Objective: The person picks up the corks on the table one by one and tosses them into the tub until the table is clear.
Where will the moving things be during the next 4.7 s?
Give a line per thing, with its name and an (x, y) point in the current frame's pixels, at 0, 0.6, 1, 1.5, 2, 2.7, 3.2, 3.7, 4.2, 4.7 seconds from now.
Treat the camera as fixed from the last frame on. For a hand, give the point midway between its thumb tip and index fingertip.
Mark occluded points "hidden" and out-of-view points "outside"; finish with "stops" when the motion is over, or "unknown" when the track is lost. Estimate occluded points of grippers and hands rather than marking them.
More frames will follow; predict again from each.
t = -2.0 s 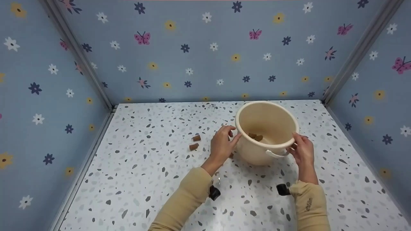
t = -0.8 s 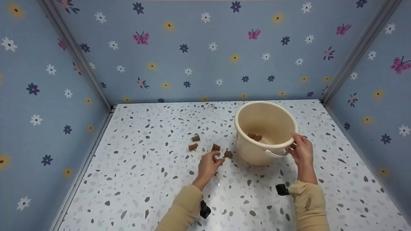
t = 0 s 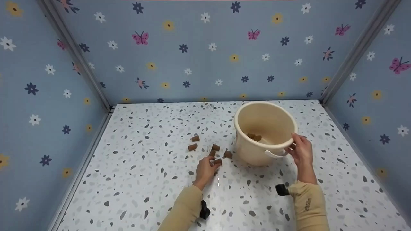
brown cork: (218, 162) (218, 162) (218, 163) (220, 161) (223, 154) (233, 140) (246, 130) (254, 128) hidden hidden
left hand: (213, 158) (212, 159) (212, 160) (214, 159) (218, 152) (228, 138) (241, 128) (249, 125) (249, 122) (244, 120)

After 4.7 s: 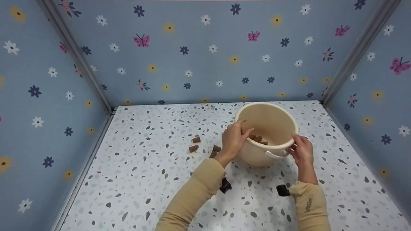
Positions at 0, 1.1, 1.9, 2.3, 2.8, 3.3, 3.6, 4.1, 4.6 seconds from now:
left hand: (245, 121) (226, 132) (215, 142) (212, 146) (210, 150) (209, 151) (208, 151) (208, 152) (210, 149)

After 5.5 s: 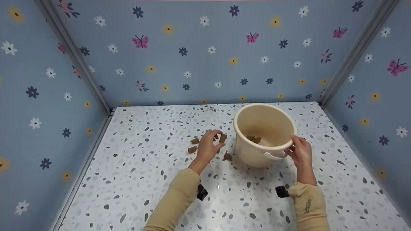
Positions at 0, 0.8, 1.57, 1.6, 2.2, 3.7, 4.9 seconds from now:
brown cork: (223, 138) (241, 129) hidden hidden hidden hidden hidden
left hand: (219, 135) (238, 127) (245, 126) (246, 126) (241, 124) (223, 141) (222, 152)

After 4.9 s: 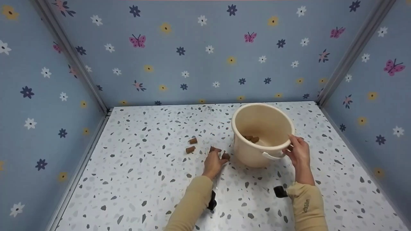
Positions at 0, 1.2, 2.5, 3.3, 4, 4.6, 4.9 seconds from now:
brown cork: (226, 157) (226, 157) (219, 136) (228, 117) (245, 123) (264, 144) (264, 144)
left hand: (220, 152) (223, 154) (218, 135) (227, 116) (243, 122) (238, 120) (231, 120)

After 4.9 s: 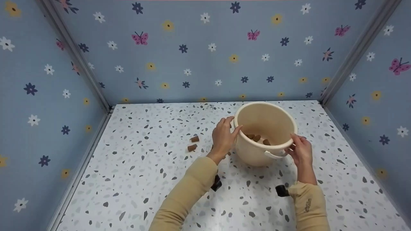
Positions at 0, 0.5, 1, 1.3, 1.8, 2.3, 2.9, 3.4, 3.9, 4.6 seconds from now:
brown cork: (192, 148) (192, 148) (192, 148) (192, 148) (192, 148) (192, 148) (192, 147) (193, 147) (194, 145) (201, 132)
left hand: (234, 118) (221, 123) (211, 130) (202, 133) (192, 138) (187, 143) (186, 144) (187, 146) (188, 144) (196, 131)

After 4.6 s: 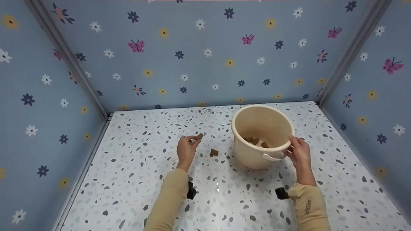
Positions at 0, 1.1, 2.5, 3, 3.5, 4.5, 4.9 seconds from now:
brown cork: (199, 137) (231, 124) hidden hidden hidden hidden hidden
left hand: (194, 136) (225, 124) (235, 124) (227, 123) (218, 126) (207, 144) (210, 148)

